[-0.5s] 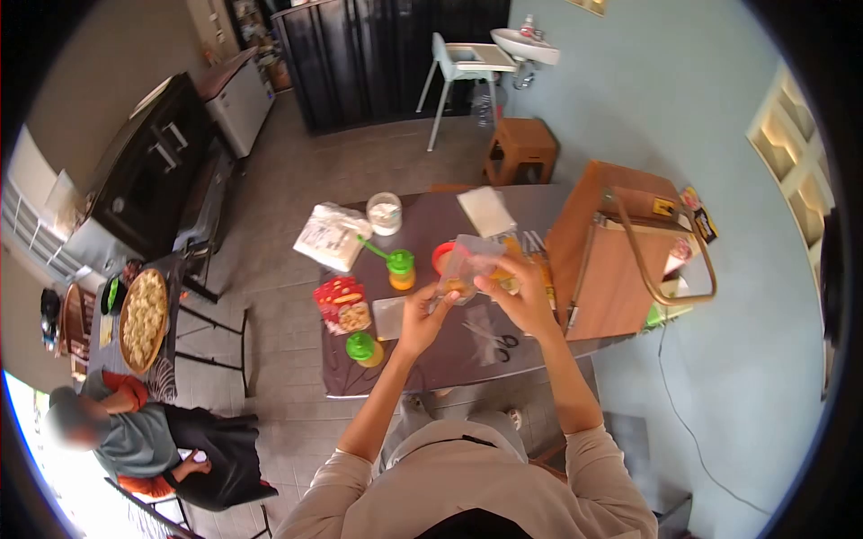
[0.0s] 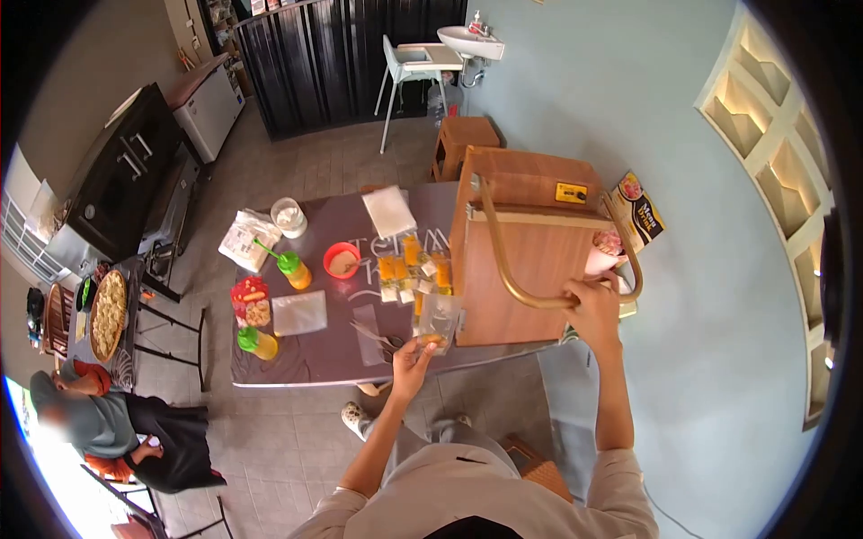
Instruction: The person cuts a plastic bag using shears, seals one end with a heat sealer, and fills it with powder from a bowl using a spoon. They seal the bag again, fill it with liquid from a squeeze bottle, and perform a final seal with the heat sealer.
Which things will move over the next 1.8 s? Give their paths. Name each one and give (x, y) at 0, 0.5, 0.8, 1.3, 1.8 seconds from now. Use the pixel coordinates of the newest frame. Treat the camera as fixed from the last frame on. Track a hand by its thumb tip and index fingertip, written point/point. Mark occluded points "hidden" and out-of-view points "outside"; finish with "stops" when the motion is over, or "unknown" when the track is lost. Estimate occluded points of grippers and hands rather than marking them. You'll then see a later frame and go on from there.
small clear plastic bag with powder: (436, 322) (504, 269) (511, 254) (509, 239) (508, 243)
gold lever handle of wooden heat sealer: (569, 302) (605, 185) (601, 215) (571, 312) (571, 318)
left hand: (433, 345)/(436, 338) (502, 289)/(502, 287) (513, 263)/(514, 263) (511, 248)/(512, 247) (509, 249)/(510, 248)
right hand: (567, 301)/(569, 291) (600, 177)/(615, 176) (600, 205)/(612, 199) (576, 304)/(577, 293) (541, 188)/(544, 183)

